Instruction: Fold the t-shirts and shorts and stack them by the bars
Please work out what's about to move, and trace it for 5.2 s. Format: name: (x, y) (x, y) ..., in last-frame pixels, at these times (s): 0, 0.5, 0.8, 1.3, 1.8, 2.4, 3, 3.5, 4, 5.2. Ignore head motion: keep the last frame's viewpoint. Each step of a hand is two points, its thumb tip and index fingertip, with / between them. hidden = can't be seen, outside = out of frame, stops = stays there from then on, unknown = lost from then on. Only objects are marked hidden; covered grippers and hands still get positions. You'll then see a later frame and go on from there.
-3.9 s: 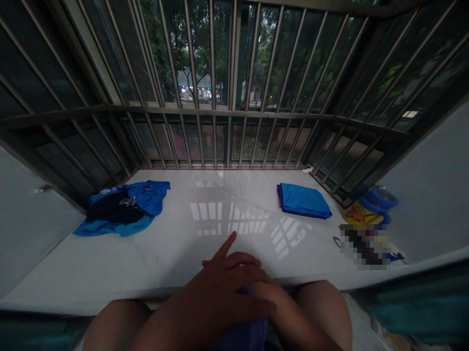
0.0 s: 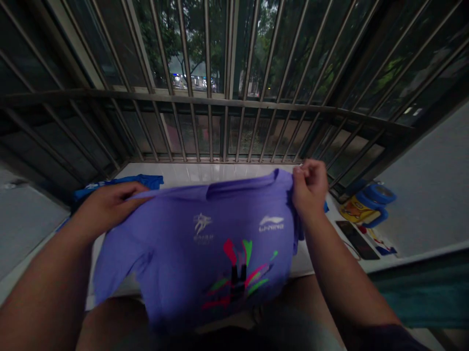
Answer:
purple t-shirt: (216, 249) (227, 242) (223, 246) (222, 243) (223, 243) (222, 243) (224, 243) (225, 241) (226, 242) (227, 245)
right hand: (293, 168)/(296, 172) (250, 217)/(247, 212) (250, 229)/(246, 220) (248, 229)/(245, 220) (248, 229)/(245, 226) (246, 228)/(243, 227) (213, 239)/(211, 236) (216, 253)/(214, 252) (217, 238)/(216, 238) (207, 200)/(212, 200)

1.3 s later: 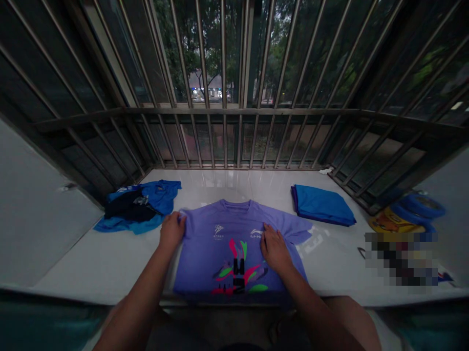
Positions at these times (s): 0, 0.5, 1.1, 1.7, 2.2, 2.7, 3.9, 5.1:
left hand: (185, 219)/(184, 218) (191, 250)/(193, 246) (182, 246)/(187, 251) (179, 246)/(183, 250) (179, 248)/(182, 253) (190, 247)/(192, 248) (219, 265)/(224, 245) (204, 251)/(207, 234)
right hand: (263, 238)/(260, 229) (263, 238)/(260, 235) (261, 237)/(258, 236) (227, 246)/(225, 242) (231, 261)/(228, 260) (231, 246)/(230, 246) (221, 206)/(226, 206) (220, 207)/(221, 204)

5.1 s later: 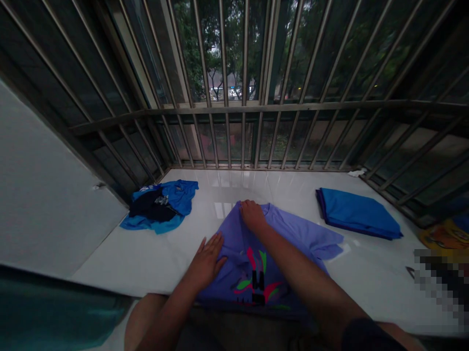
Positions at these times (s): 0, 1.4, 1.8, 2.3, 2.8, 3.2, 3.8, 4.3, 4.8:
left hand: (223, 256)/(226, 238) (208, 265)/(211, 245) (237, 232)/(239, 231) (279, 206)/(277, 210) (277, 209)/(271, 206) (279, 210)/(277, 210) (267, 204)/(269, 201) (276, 206)/(271, 207) (277, 211)/(275, 205)
right hand: (240, 211)/(240, 206) (237, 239)/(238, 222) (284, 221)/(284, 214) (326, 222)/(325, 225) (296, 306)/(290, 300) (321, 264)/(312, 259) (287, 278)/(286, 265) (275, 277)/(275, 274) (325, 265)/(314, 253)

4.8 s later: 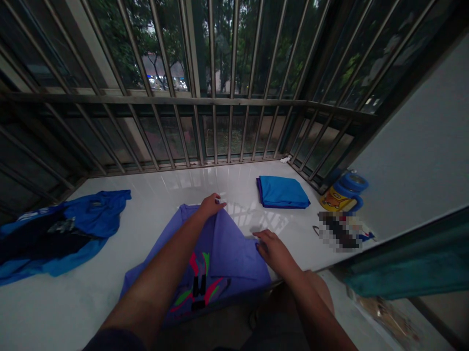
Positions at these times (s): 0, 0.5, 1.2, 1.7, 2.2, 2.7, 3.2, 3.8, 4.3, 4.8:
purple t-shirt: (204, 261) (205, 259) (200, 259) (203, 272) (203, 266) (201, 259) (202, 259) (201, 259) (198, 255) (201, 261)
left hand: (223, 205)/(221, 200) (202, 193)/(202, 192) (185, 205)/(180, 206) (151, 299)/(169, 286) (181, 254)/(182, 233) (179, 245)/(181, 238) (178, 249)/(178, 254) (167, 219)/(167, 216) (153, 208)/(155, 206) (139, 322)/(153, 291)
right hand: (260, 244)/(253, 235) (265, 240)/(261, 237) (214, 194)/(217, 198) (235, 280)/(233, 280) (218, 243)/(218, 225) (220, 241)/(216, 229) (227, 239)/(224, 236) (225, 205)/(228, 200) (233, 198)/(231, 196) (251, 284)/(240, 263)

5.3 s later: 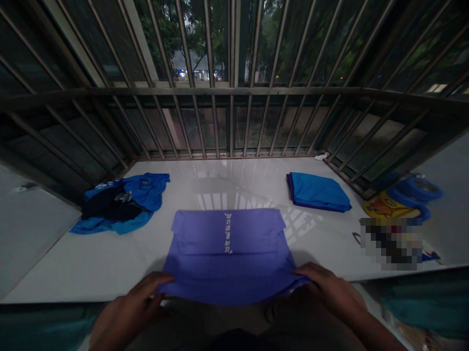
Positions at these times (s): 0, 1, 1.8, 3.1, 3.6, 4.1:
purple t-shirt: (229, 253) (230, 231) (256, 235) (241, 240) (243, 237) (253, 239)
left hand: (163, 285)/(172, 271) (187, 214)/(181, 210) (196, 232)/(197, 229) (212, 225)/(212, 222) (219, 247)/(223, 241) unknown
right hand: (303, 275)/(292, 269) (281, 212)/(280, 211) (291, 199)/(298, 198) (222, 276)/(220, 263) (244, 273)/(238, 271) (259, 269)/(258, 244)

